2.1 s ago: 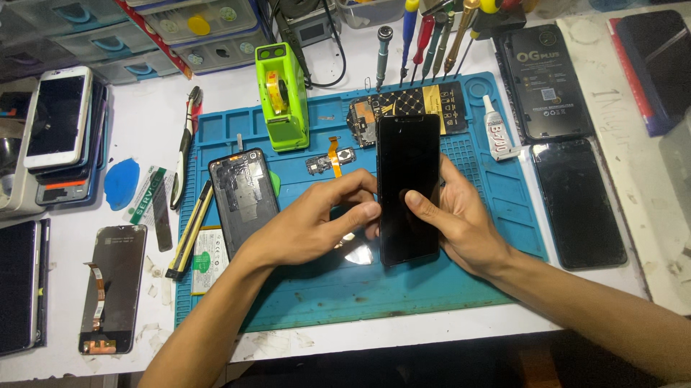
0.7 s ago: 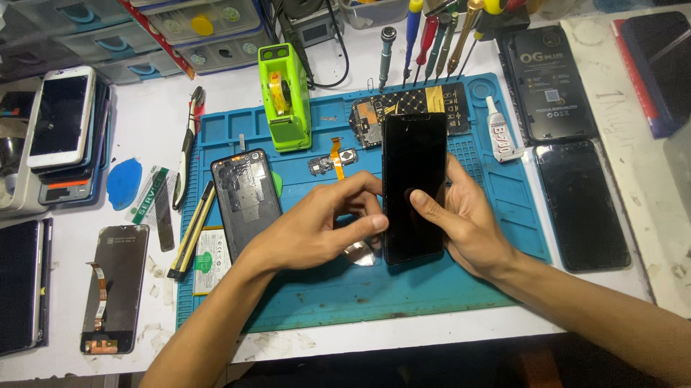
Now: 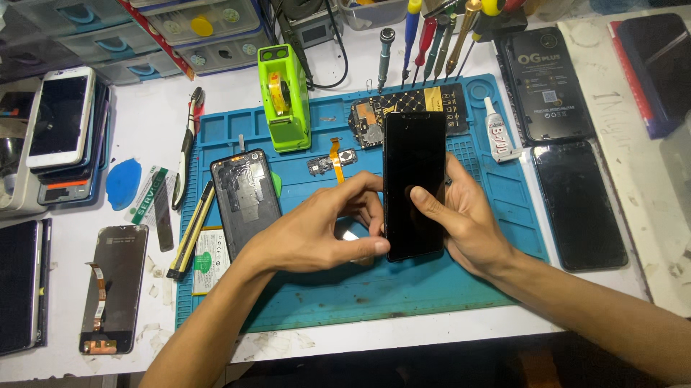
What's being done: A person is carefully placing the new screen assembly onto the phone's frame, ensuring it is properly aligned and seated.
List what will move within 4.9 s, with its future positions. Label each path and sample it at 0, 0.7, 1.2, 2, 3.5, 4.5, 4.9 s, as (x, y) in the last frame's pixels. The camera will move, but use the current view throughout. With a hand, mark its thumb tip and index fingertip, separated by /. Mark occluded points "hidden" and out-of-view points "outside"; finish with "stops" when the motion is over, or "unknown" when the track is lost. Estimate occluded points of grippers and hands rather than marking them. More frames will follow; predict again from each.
left hand: (385, 241)/(398, 197) (391, 252)/(400, 200) (387, 232)/(392, 206) (391, 255)/(397, 207) (387, 220)/(399, 209) (391, 233)/(394, 211) (391, 256)/(397, 209)

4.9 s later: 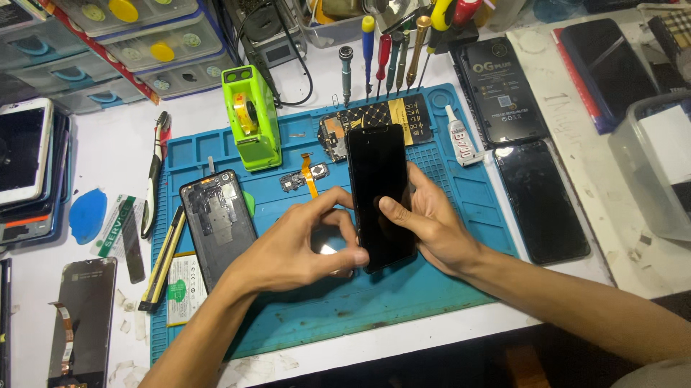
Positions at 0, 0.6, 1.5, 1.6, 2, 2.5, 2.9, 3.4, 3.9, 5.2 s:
left hand: (365, 267)/(367, 220) (360, 240)/(362, 226) (359, 233)/(358, 230) (355, 223)/(358, 233) (359, 230)/(360, 233) (354, 211)/(355, 235) (365, 253)/(362, 228) (357, 216)/(357, 235) (359, 252)/(361, 228) (354, 213)/(352, 236)

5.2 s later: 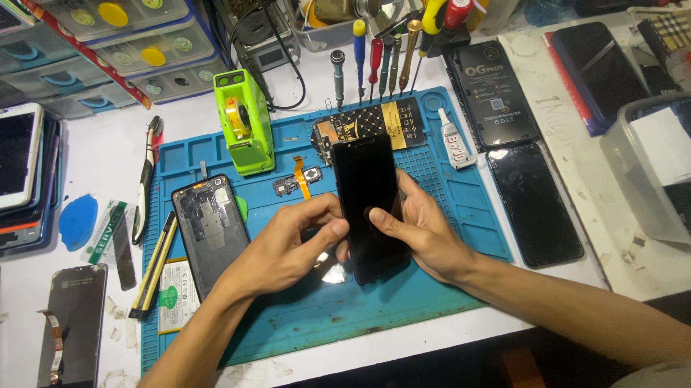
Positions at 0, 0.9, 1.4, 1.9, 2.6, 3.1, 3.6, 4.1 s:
left hand: (347, 217)/(344, 241) (348, 221)/(349, 240) (357, 241)/(355, 243) (362, 257)/(356, 240) (356, 236)/(355, 236) (363, 254)/(359, 231) (362, 259)/(359, 226) (362, 261)/(356, 236)

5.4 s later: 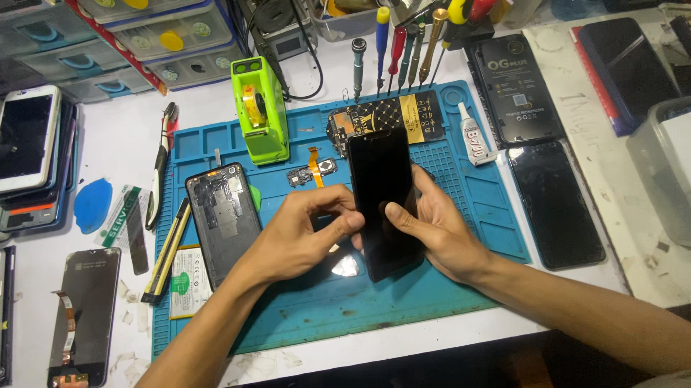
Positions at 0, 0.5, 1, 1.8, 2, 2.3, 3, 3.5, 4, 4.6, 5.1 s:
black phone with new screen assembly: (384, 203) (379, 208) (381, 208) (381, 211) (388, 202) (386, 202) (376, 217) (380, 213) (374, 224) (376, 224) (380, 215)
left hand: (363, 208)/(360, 231) (353, 195)/(360, 228) (358, 203)/(358, 235) (349, 195)/(350, 195) (363, 217)/(359, 176) (362, 207)/(363, 197) (342, 189)/(348, 190) (350, 200)/(348, 135) (334, 184)/(345, 162) (341, 190)/(352, 157) (362, 232)/(353, 132)
right hand: (386, 206)/(377, 174) (383, 209)/(372, 174) (384, 210)/(372, 174) (381, 215)/(371, 181) (388, 202)/(380, 171) (386, 203)/(377, 167) (380, 221)/(367, 182) (381, 219)/(371, 188) (377, 233)/(360, 187) (378, 229)/(360, 180) (384, 220)/(373, 161)

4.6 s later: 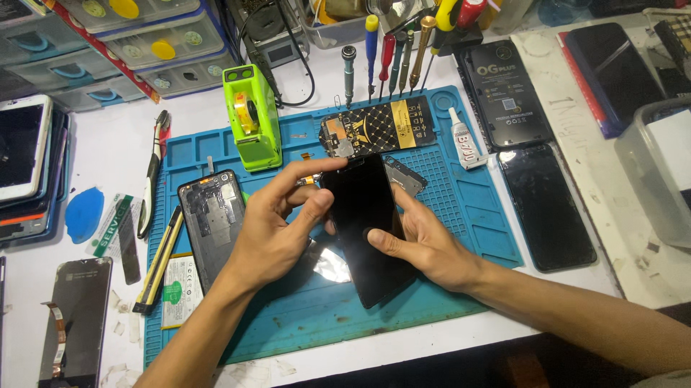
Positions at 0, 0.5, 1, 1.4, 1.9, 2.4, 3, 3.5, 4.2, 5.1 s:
black phone with new screen assembly: (368, 230) (372, 221) (372, 220) (368, 227) (369, 226) (370, 222) (374, 218) stops
left hand: (333, 196)/(343, 162) (354, 238)/(344, 139) (352, 228)/(343, 138) (334, 198)/(345, 157) (339, 206)/(350, 155) (348, 221)/(347, 145) (355, 231)/(340, 135) (367, 267)/(334, 135) (364, 262)/(336, 132) (357, 239)/(338, 134)
right hand: (371, 234)/(352, 185) (376, 226)/(365, 166) (375, 226)/(361, 178) (371, 231)/(354, 186) (373, 229)/(355, 187) (373, 227)/(356, 181) (376, 222)/(363, 165) (376, 221)/(359, 179) (377, 222)/(361, 172) (379, 219)/(365, 164)

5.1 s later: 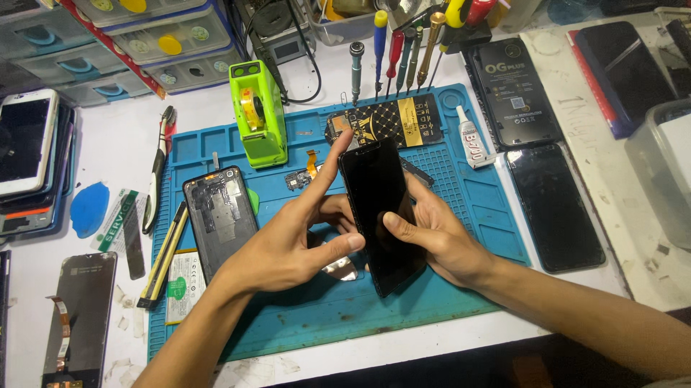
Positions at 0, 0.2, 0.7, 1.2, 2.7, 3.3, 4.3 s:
left hand: (364, 238)/(346, 132) (371, 251)/(346, 135) (372, 238)/(355, 139) (372, 247)/(349, 134) (350, 209)/(356, 145) (369, 253)/(346, 134) (376, 259)/(347, 134)
right hand: (386, 218)/(372, 163) (386, 218)/(369, 170) (385, 218)/(374, 161) (385, 216)/(371, 164) (383, 226)/(365, 177) stops

